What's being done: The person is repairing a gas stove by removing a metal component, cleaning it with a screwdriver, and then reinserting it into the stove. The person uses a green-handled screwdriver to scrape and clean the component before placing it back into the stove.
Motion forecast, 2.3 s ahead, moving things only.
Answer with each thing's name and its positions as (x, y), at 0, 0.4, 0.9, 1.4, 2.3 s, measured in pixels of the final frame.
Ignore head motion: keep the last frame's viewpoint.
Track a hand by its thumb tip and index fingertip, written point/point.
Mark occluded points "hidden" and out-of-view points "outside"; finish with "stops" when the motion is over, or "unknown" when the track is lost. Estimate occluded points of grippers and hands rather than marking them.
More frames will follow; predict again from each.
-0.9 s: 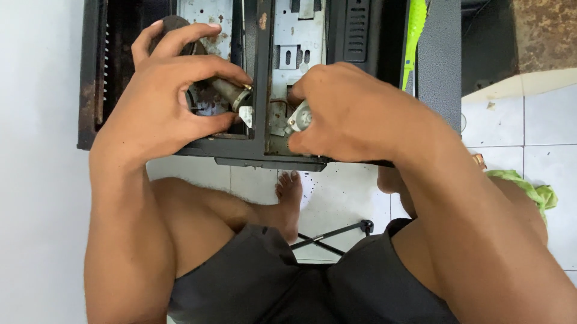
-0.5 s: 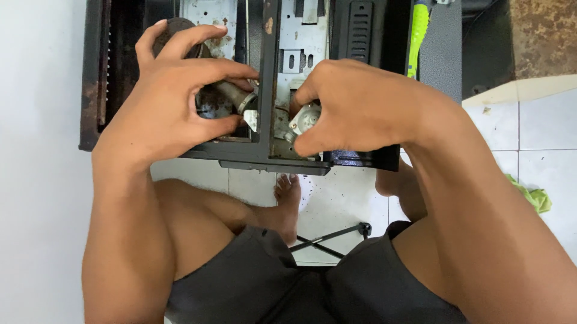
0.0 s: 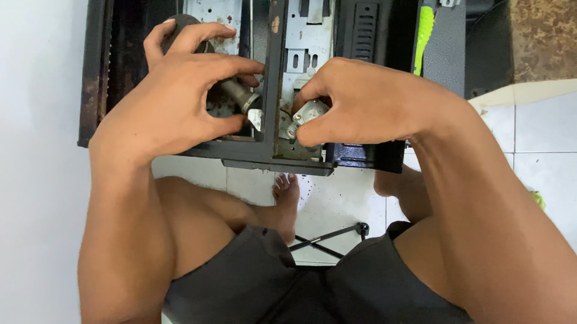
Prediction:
left hand: (246, 124)/(262, 79) (248, 120)/(261, 76) (245, 117)/(253, 83) (246, 117)/(259, 77) (245, 123)/(252, 100)
right hand: (310, 137)/(293, 127) (297, 140)/(301, 131) (300, 150)/(318, 150) (294, 148)/(299, 122) (292, 156)/(280, 146)

